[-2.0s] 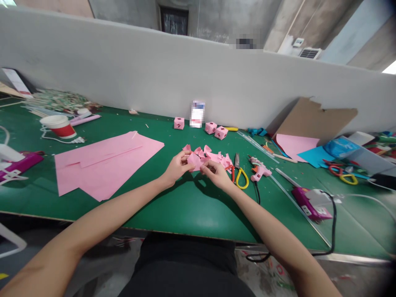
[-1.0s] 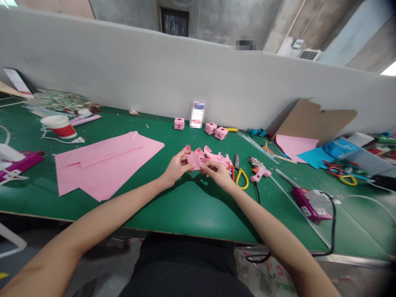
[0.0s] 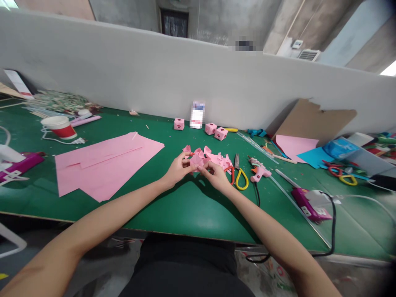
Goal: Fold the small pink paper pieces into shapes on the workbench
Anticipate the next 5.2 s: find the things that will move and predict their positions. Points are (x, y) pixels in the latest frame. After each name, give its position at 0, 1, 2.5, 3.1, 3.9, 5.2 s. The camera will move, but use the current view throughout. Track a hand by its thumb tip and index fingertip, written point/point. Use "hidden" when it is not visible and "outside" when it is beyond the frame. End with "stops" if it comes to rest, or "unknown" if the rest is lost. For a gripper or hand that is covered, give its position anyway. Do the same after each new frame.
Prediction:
right hand: (198, 168)/(202, 173) (202, 165)/(199, 164) (201, 166)/(202, 169) (201, 166)/(201, 167) (202, 165)/(203, 166) (200, 169)/(202, 174)

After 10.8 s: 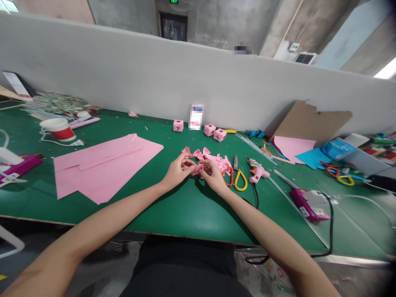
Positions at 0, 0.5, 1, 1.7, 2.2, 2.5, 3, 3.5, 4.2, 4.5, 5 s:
right hand: (199, 170)/(199, 164) (201, 166)/(201, 166) (199, 167)/(201, 168) (200, 168)/(200, 161) (205, 161)/(206, 166) (204, 165)/(203, 163) (198, 169)/(197, 162) (199, 169)/(197, 167) (198, 170)/(197, 170) (198, 169)/(197, 166) (201, 168)/(203, 158)

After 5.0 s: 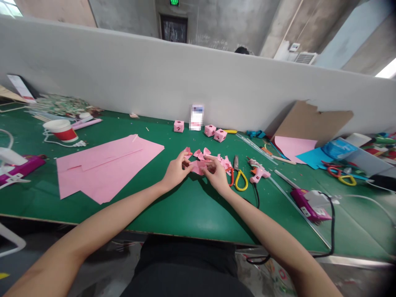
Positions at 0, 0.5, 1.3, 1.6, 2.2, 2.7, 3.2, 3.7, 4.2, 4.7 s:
left hand: (194, 165)/(192, 156) (197, 170)/(197, 158) (197, 172)/(197, 156) (197, 175)/(198, 155) (198, 170)/(197, 158) stops
right hand: (202, 168)/(204, 158) (204, 167)/(203, 165) (199, 171)/(196, 168) stops

